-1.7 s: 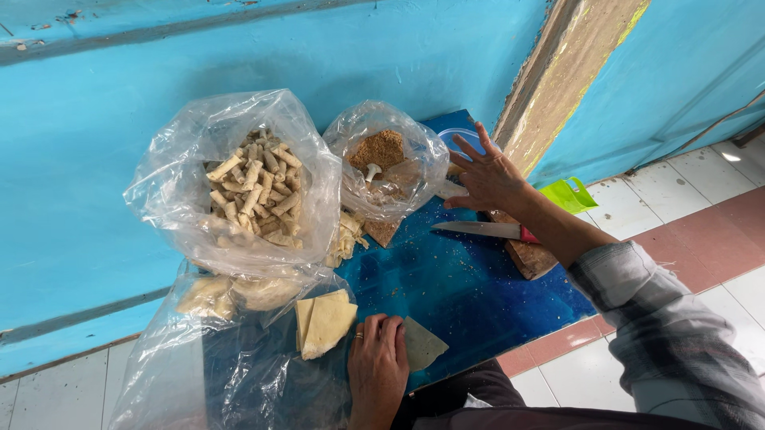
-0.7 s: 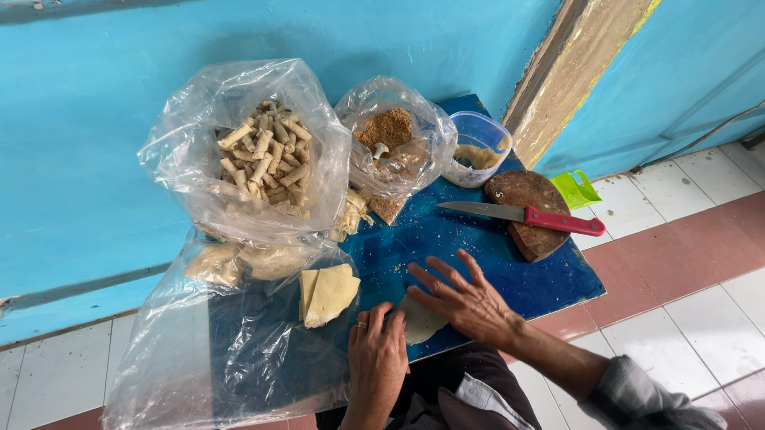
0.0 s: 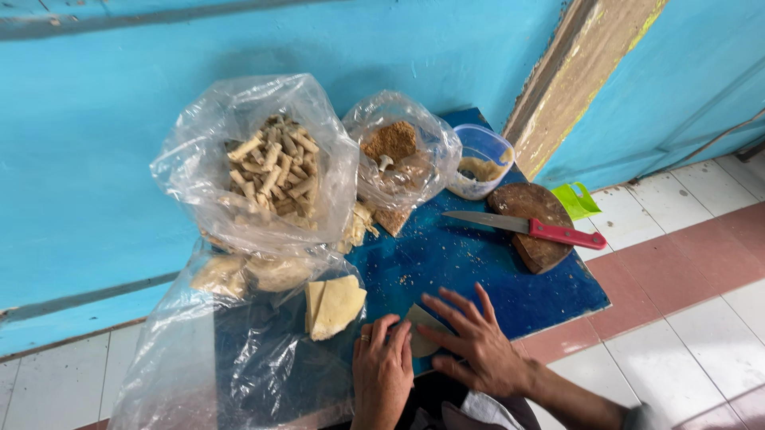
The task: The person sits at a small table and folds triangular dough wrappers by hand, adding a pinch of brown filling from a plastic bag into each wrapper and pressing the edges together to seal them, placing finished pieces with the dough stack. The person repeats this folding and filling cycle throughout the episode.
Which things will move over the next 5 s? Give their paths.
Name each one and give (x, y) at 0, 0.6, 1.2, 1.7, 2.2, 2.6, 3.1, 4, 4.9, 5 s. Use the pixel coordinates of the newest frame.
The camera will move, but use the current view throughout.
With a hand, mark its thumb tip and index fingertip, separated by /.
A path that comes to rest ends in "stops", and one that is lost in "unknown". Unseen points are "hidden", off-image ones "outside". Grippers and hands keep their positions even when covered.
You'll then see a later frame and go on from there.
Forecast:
small plastic spoon: (385, 162) (383, 163) (384, 160) (384, 157) (387, 158) (389, 158) (394, 158) (430, 336) (417, 178) (390, 152)
left hand: (408, 338)/(406, 323) (401, 334)/(402, 325) (398, 345)/(395, 331) (397, 351)/(387, 348) (404, 346)/(394, 333) (399, 342)/(389, 318) (398, 343)/(388, 319) (399, 350)/(392, 326) (396, 340)/(388, 317) (395, 340)/(389, 318)
right hand: (438, 359)/(424, 326) (380, 171)/(370, 160) (378, 153)/(377, 152) (395, 150)/(384, 146) (394, 158)/(393, 157) (399, 145)/(396, 146) (410, 150)/(407, 147) (468, 354)/(454, 339) (444, 201)/(428, 178) (408, 157)/(392, 135)

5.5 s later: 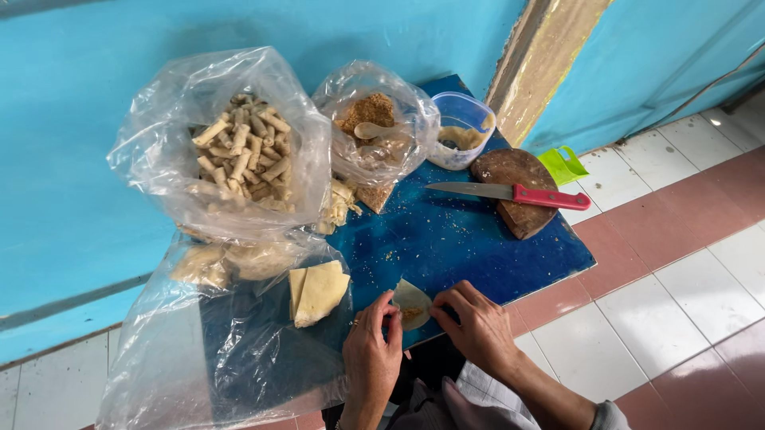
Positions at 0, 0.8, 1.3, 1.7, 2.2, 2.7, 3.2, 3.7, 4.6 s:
triangular dough wrapper: (411, 306) (408, 302) (409, 297) (408, 294) (408, 294) (409, 293) (408, 290) (402, 288) (270, 170)
left hand: (398, 316)/(388, 292) (406, 329)/(401, 298) (404, 312)/(403, 305) (405, 301)/(398, 292) (402, 303)/(401, 301) (402, 308)/(403, 300) (402, 303)/(404, 290) (396, 294)/(399, 283) (302, 326)/(294, 323)
right hand: (433, 311)/(439, 302) (422, 338)/(417, 310) (416, 308)/(423, 303) (421, 323)/(416, 311) (418, 310)/(418, 301) (414, 303)/(417, 291) (418, 304)/(415, 286) (421, 309)/(407, 285) (277, 217)/(259, 191)

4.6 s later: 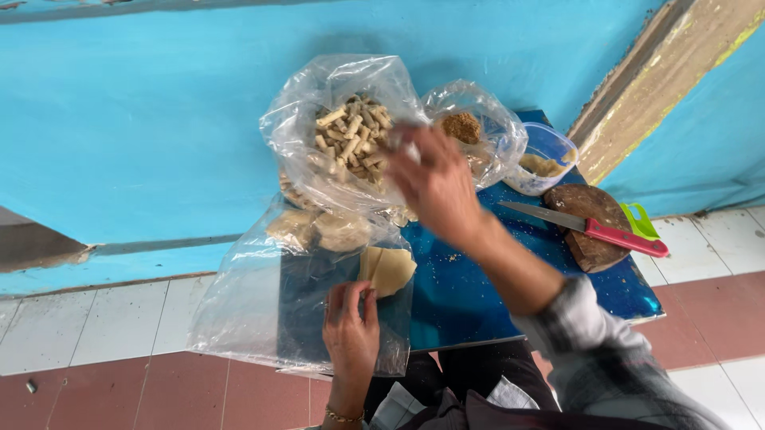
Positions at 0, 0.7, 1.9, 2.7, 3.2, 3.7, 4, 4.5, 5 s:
triangular dough wrapper: hidden (383, 275) (467, 297) stops
left hand: (373, 292)/(367, 287) (383, 292)/(370, 279) (451, 315)/(456, 297) stops
right hand: (388, 185)/(382, 160) (394, 284)/(394, 274) (486, 318)/(479, 294) (510, 193)/(516, 163) (507, 194)/(512, 156) (491, 289)/(474, 267) (498, 288)/(470, 270) (506, 275)/(481, 260) (500, 294)/(473, 277)

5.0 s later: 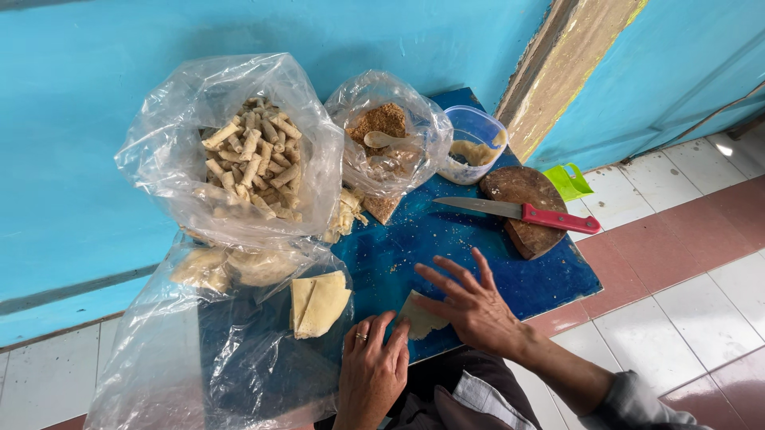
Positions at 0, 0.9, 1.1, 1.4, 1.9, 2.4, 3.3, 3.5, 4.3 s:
small plastic spoon: (384, 141) (377, 136) (368, 139) (369, 139) (371, 140) (378, 139) (370, 143) (379, 161) (419, 237)
right hand: (453, 310)/(421, 298) (389, 138)/(387, 134) (376, 126)/(377, 122) (363, 149)/(355, 110) (376, 129)/(371, 134) (389, 137)/(388, 136) (373, 133)/(378, 142) (356, 140)/(355, 147) (436, 238)/(432, 234)

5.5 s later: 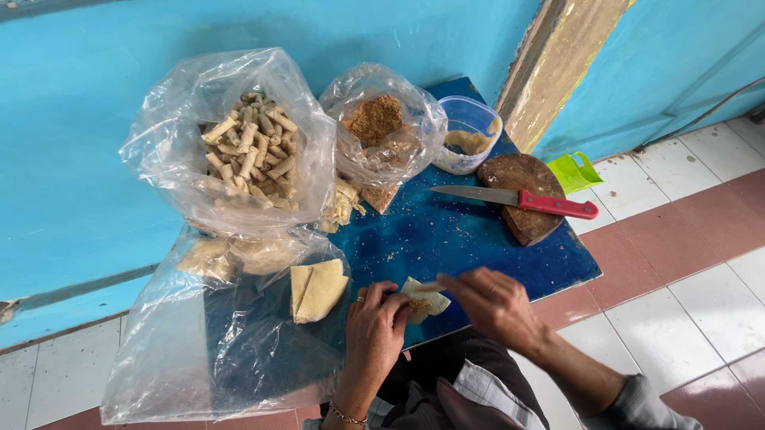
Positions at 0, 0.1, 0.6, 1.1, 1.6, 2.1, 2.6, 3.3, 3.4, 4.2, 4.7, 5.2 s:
small plastic spoon: (424, 287) (431, 244) (367, 129) stops
triangular dough wrapper: (424, 301) (421, 300) (413, 299) (416, 300) (415, 298) (411, 291) (413, 289) (409, 286) (409, 286) stops
left hand: (407, 310)/(405, 299) (407, 308)/(405, 298) (388, 315)/(377, 307) (395, 309)/(389, 307) (407, 318)/(403, 298) (407, 306)/(406, 301) (407, 295)/(401, 292) (405, 293)/(401, 295) (403, 291)/(400, 296) (408, 303)/(405, 294) (406, 291)/(401, 280) (406, 286)/(405, 273)
right hand: (455, 291)/(440, 272) (459, 256)/(446, 232) (405, 220)/(410, 214) (441, 301)/(445, 293) (428, 321)/(428, 290) (420, 312)/(414, 300) (421, 308)/(417, 297) (417, 306)/(416, 293) (416, 304)/(415, 293) (417, 293)/(417, 285) (418, 291)/(413, 279) (422, 289)/(412, 272)

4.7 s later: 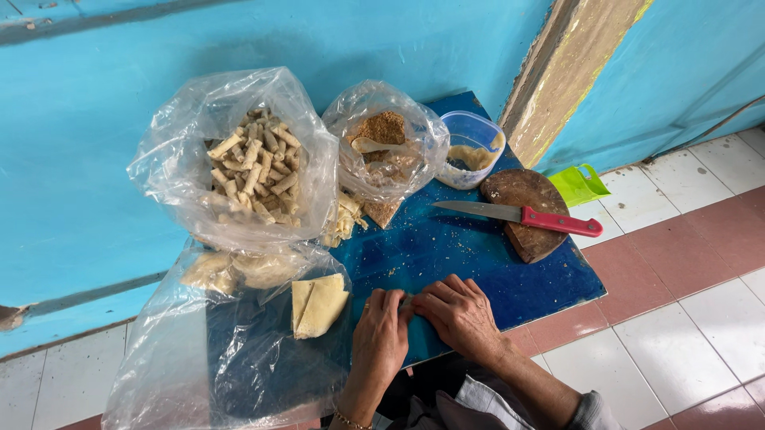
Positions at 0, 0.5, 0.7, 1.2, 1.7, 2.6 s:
triangular dough wrapper: (408, 302) (410, 300) (408, 297) (375, 352) hidden hidden
left hand: (407, 311)/(402, 300) (407, 306)/(405, 293) (404, 300)/(403, 294) (348, 363)/(350, 373) (275, 390)/(274, 387) (323, 329)/(318, 318)
right hand: (419, 311)/(414, 299) (422, 310)/(413, 293) (416, 312)/(409, 290) (389, 354)/(370, 340) (238, 194)/(226, 173) (381, 254)/(374, 258)

